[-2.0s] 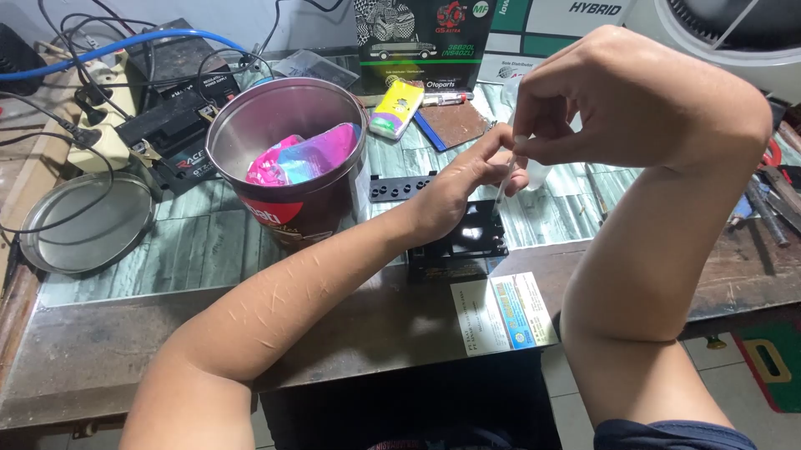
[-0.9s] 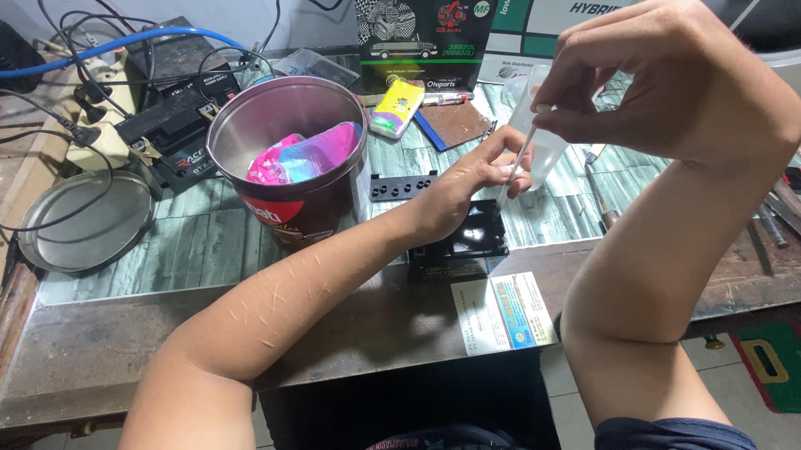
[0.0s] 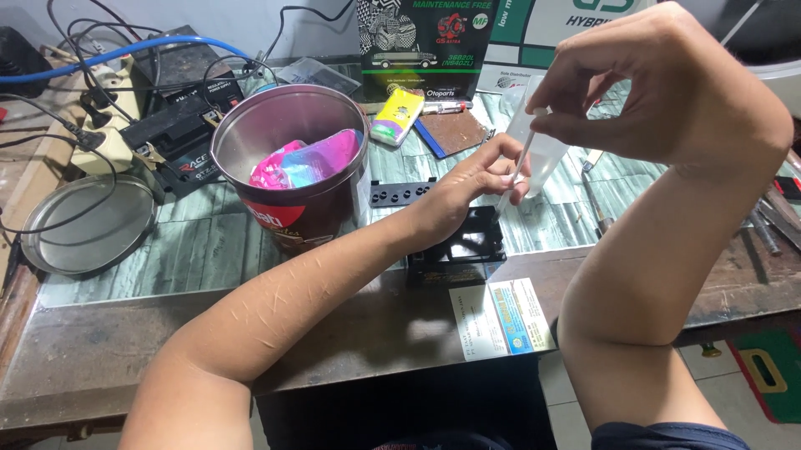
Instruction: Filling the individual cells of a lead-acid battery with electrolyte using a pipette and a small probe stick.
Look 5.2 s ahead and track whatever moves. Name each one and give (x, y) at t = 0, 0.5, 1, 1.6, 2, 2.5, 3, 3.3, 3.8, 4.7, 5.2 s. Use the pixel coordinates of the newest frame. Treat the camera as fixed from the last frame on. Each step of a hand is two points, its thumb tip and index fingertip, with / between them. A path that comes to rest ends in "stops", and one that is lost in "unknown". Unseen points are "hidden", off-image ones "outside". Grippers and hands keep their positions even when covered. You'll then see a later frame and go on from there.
thin plastic syringe with green needle hub: (516, 172) (512, 173) (512, 175) (512, 174) (513, 172) (515, 173) (512, 171) (516, 172) (519, 172) (515, 137) (287, 0)
left hand: (507, 179)/(524, 174) (506, 167)/(527, 194) (499, 180)/(518, 205) (501, 175)/(518, 201) (494, 166)/(516, 201) (499, 171)/(518, 203) (498, 169)/(529, 197) (498, 167)/(532, 195) (510, 177)/(525, 196) (513, 166)/(503, 60) outside
right hand: (527, 128)/(548, 121) (525, 131)/(538, 120) (519, 134)/(569, 124) (526, 135)/(556, 116) (536, 120)/(539, 110) (527, 125)/(563, 111) (531, 115)/(543, 103) (528, 119)/(557, 106) (524, 125)/(568, 119) (525, 90)/(532, 67) (550, 55)/(567, 32)

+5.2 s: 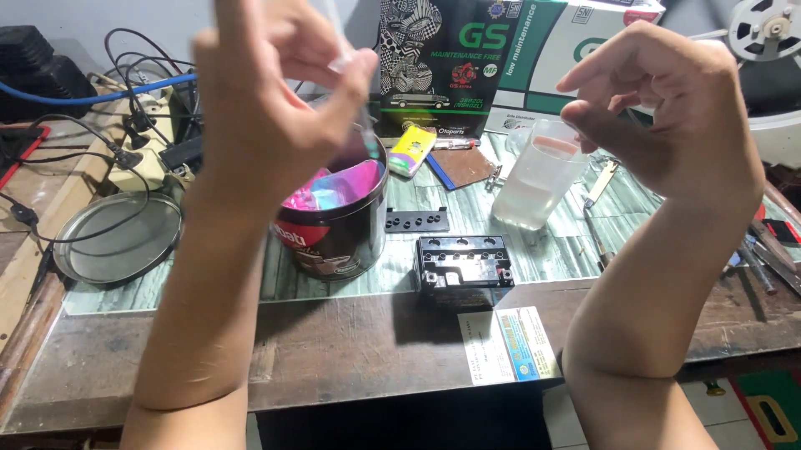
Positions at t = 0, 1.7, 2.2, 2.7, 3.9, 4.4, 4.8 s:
thin plastic syringe with green needle hub: (343, 56) (281, 61) (293, 62) (311, 64) (472, 192) (472, 202) (469, 202)
left hand: (375, 47)/(310, 20) (305, 17)/(279, 35) unknown
right hand: (558, 106)/(572, 88) (522, 134)/(534, 120) (521, 140)/(529, 122) (519, 142)/(529, 123) (489, 183)/(504, 180) (503, 177)/(510, 176) (494, 174)/(504, 175)

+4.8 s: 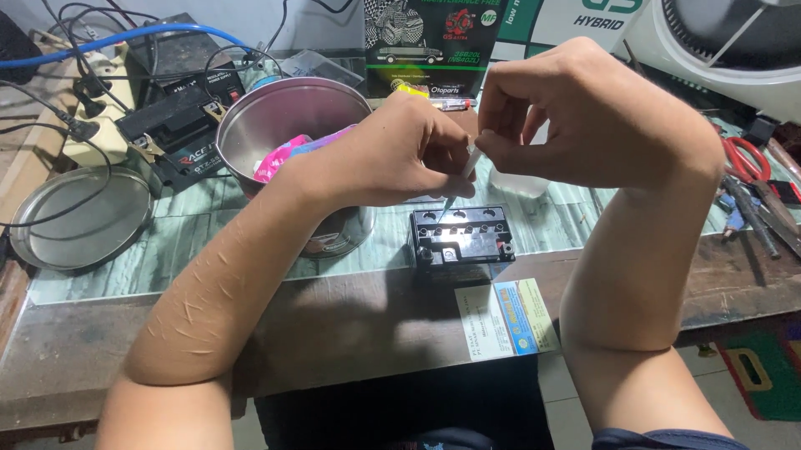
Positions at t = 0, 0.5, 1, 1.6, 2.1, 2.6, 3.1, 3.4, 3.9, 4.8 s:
thin plastic syringe with green needle hub: (466, 172) (468, 170) (463, 179) (449, 203) stops
left hand: (467, 192)/(461, 191) (471, 194)/(467, 192) (486, 200)/(488, 176) (454, 204)/(451, 204) (444, 203)/(448, 217) (442, 207)/(453, 202) (447, 205)/(447, 212) stops
right hand: (495, 141)/(507, 142) (496, 144)/(504, 142) (479, 162)/(503, 162) (467, 170)/(496, 171) (464, 176)/(491, 170) (448, 177)/(482, 170) (453, 175)/(488, 170) (449, 180)/(490, 170) (452, 180)/(491, 165) (465, 163)/(493, 156)

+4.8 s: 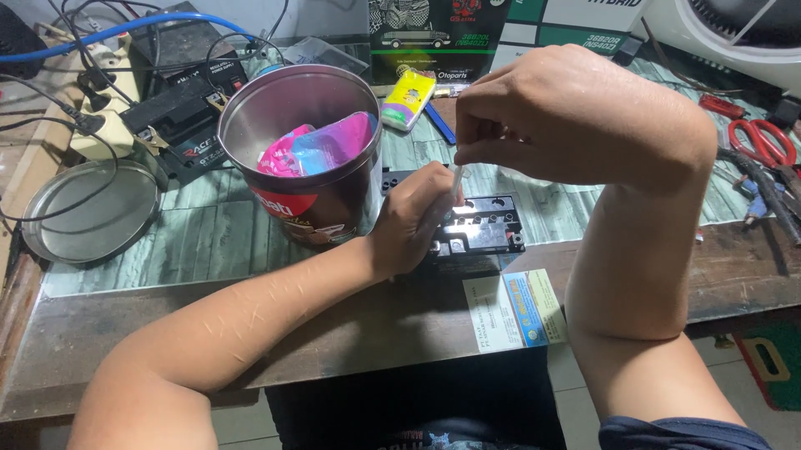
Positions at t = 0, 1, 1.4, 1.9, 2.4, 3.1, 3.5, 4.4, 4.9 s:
thin plastic syringe with green needle hub: (454, 189) (457, 183) (459, 177) (460, 174) stops
left hand: (451, 196)/(456, 204) (449, 197)/(456, 207) (449, 197)/(456, 207) (449, 197)/(456, 207) (448, 198)/(455, 208) (449, 198)/(454, 208) (449, 199)/(456, 206) (437, 214)/(443, 186) (439, 215)/(447, 191)
right hand: (472, 149)/(501, 141) (471, 136)/(507, 128) (472, 129)/(495, 118) (473, 125)/(497, 115) (478, 111)/(501, 108) (471, 118)/(507, 108) (464, 125)/(502, 104) (458, 185)/(460, 150) (481, 197)/(454, 138)

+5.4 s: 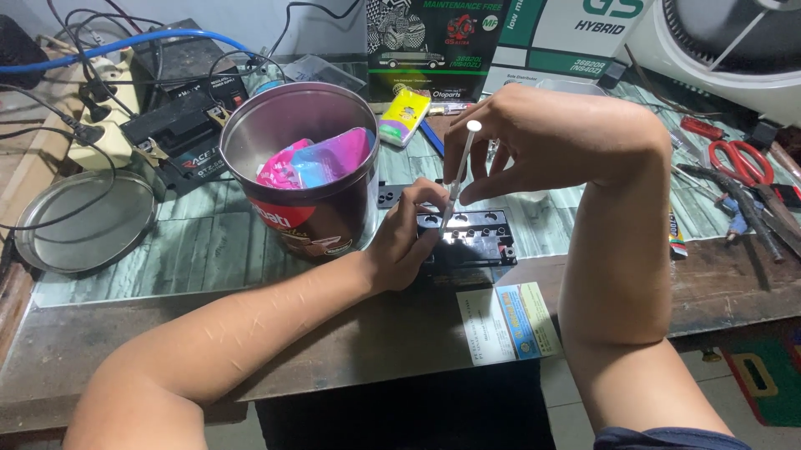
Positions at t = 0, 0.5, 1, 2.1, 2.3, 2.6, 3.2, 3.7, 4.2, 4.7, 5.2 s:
thin plastic syringe with green needle hub: (457, 185) (456, 185) (455, 184) (458, 181) (502, 145) (643, 70) (484, 22) (424, 163) (341, 249) (309, 274) (320, 268)
left hand: (436, 225)/(441, 209) (424, 230)/(439, 207) (422, 230)/(439, 207) (421, 229)/(438, 209) (422, 234)/(436, 209) (423, 234)/(435, 208) (429, 235)/(439, 210) (429, 234)/(445, 187) (435, 230)/(439, 202) (452, 215)/(442, 213) (460, 238)/(447, 210)
right hand: (462, 205)/(458, 187) (460, 207)/(453, 177) (449, 204)/(452, 189) (457, 198)/(466, 182) (496, 159)/(500, 156) (643, 44)/(662, 30) (478, 46)/(491, 57) (599, 169)/(444, 181) (374, 318)/(339, 256) (324, 402)/(304, 299) (319, 387)/(300, 305)

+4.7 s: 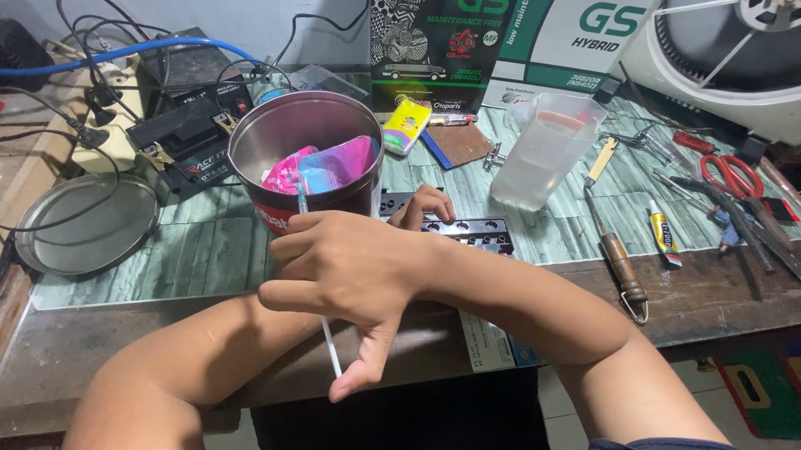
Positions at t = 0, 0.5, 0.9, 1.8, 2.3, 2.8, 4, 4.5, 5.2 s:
thin plastic syringe with green needle hub: (315, 275) (327, 269) (329, 257) (363, 240) (479, 71) (524, 53) (566, 73) (511, 181) (483, 177)
left hand: (452, 222)/(443, 220) (459, 244)/(447, 216) (460, 242)/(446, 216) (439, 240)/(438, 230) (431, 234)/(447, 224) stops
right hand: (330, 401)/(310, 300) (326, 385)/(306, 306) (342, 373)/(306, 303) (371, 229)/(365, 232) (550, 23)/(517, 53) outside/(588, 44) (552, 60)/(544, 54) (521, 169)/(524, 161) (485, 168)/(491, 157)

